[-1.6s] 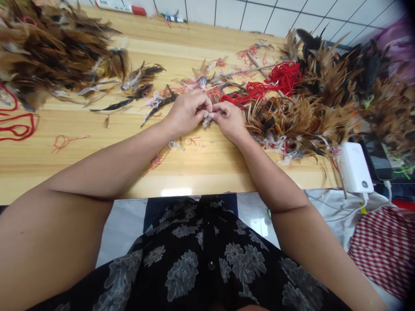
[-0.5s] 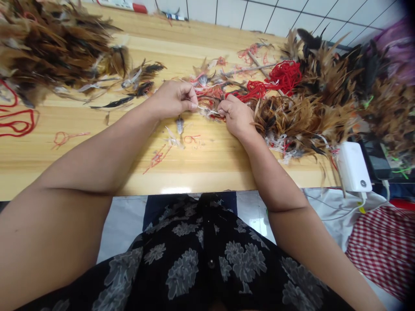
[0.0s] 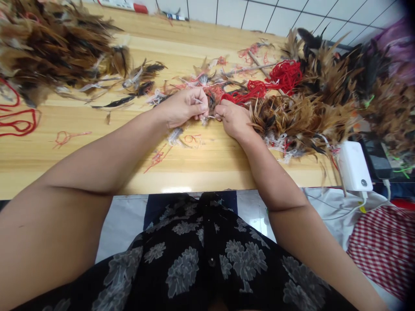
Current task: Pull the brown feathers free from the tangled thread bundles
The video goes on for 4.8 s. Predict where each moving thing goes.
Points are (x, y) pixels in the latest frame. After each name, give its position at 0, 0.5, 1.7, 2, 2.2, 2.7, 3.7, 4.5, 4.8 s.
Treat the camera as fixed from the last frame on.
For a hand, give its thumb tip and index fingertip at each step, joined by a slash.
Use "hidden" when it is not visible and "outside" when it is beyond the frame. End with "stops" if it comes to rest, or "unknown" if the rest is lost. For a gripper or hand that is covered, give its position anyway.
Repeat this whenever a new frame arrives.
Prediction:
left hand: (218, 112)/(200, 108) (210, 114)/(201, 106) (213, 118)/(207, 107) (214, 117)/(207, 112) (212, 119)/(207, 113) (211, 118)/(209, 108) (207, 112)/(207, 111) (217, 117)/(207, 109) (211, 117)/(207, 111)
right hand: (211, 115)/(215, 121) (209, 113)/(212, 120) (211, 107)/(210, 109) (212, 101)/(212, 105) (210, 110)/(207, 110) (208, 114)/(205, 116) (203, 109)/(207, 113) (209, 106)/(211, 110) (214, 101)/(215, 106)

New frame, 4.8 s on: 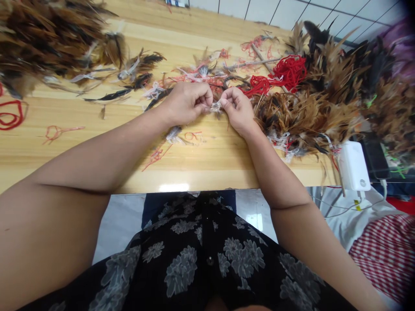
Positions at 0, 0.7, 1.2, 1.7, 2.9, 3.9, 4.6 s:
small thread-bound tuft of brown feathers: (216, 98) (212, 101) (208, 72) (213, 75) hidden hidden hidden
left hand: (212, 113)/(207, 107) (223, 109)/(205, 110) (212, 102)/(194, 88) (221, 109)/(212, 95) (210, 106)/(212, 104) (208, 111)/(209, 108) (174, 73)/(175, 63)
right hand: (215, 97)/(216, 102) (212, 104)/(208, 107) (210, 95)/(204, 91) (197, 92)/(206, 104) unknown

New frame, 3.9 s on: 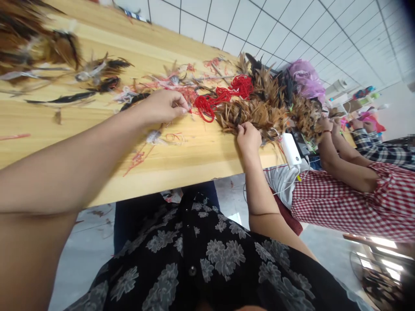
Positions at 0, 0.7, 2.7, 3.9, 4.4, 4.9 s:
small bunch of grey-brown feathers: hidden hidden (177, 77) (163, 79) (177, 75) (187, 73)
left hand: (183, 115)/(184, 112) (145, 78)/(146, 70) (185, 88)/(165, 90) (174, 87)/(159, 86) (159, 72)/(153, 68) (159, 83)/(156, 77)
right hand: (240, 127)/(236, 130) (175, 92)/(169, 92) unknown

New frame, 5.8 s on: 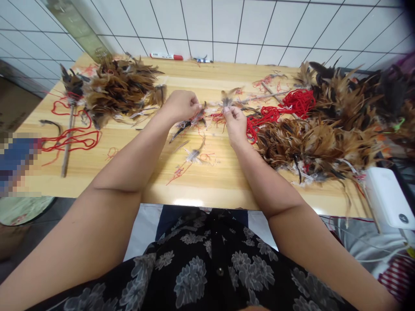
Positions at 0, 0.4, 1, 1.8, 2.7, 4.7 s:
small bunch of grey-brown feathers: (227, 100) (226, 100) (221, 104) (220, 107) (216, 110) (203, 86)
narrow dark brown feather: (202, 107) (202, 87) (214, 91) (215, 99) hidden hidden
left hand: (196, 113)/(194, 110) (203, 96)/(196, 96) (216, 95)/(206, 98) (227, 117)/(217, 115) (220, 115)/(211, 112) (157, 93)/(156, 92)
right hand: (221, 98)/(224, 114) (219, 101)/(223, 115) (212, 102)/(220, 117) (209, 109)/(219, 122) (200, 114)/(215, 124) (191, 83)/(200, 101)

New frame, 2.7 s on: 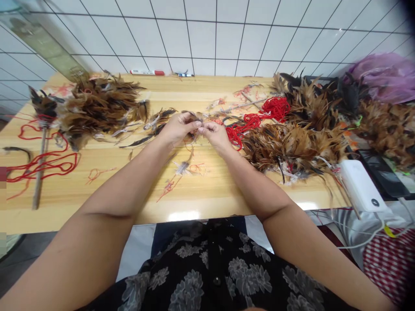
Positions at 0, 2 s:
small bunch of grey-brown feathers: (200, 121) (186, 99)
left hand: (205, 125)/(196, 123) (140, 108)/(138, 107)
right hand: (185, 125)/(202, 134) (173, 97)/(185, 113)

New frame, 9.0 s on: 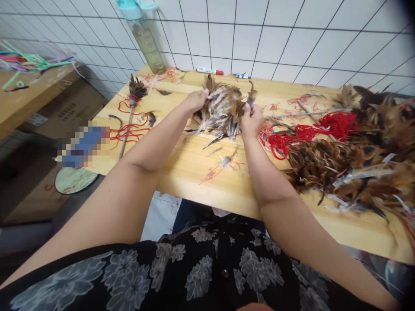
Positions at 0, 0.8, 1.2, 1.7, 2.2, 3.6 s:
small bunch of grey-brown feathers: (251, 98) (259, 119) (245, 132) (239, 133) (250, 126) (239, 135)
left hand: (203, 91)/(205, 102) (231, 127)/(223, 130) (249, 137)/(236, 137) (248, 130)/(231, 135) (232, 145)/(226, 145) unknown
right hand: (247, 98)/(241, 112) (250, 124)/(248, 136) (237, 134)/(239, 145) (227, 136)/(236, 147) (240, 129)/(241, 140) (226, 137)/(238, 147)

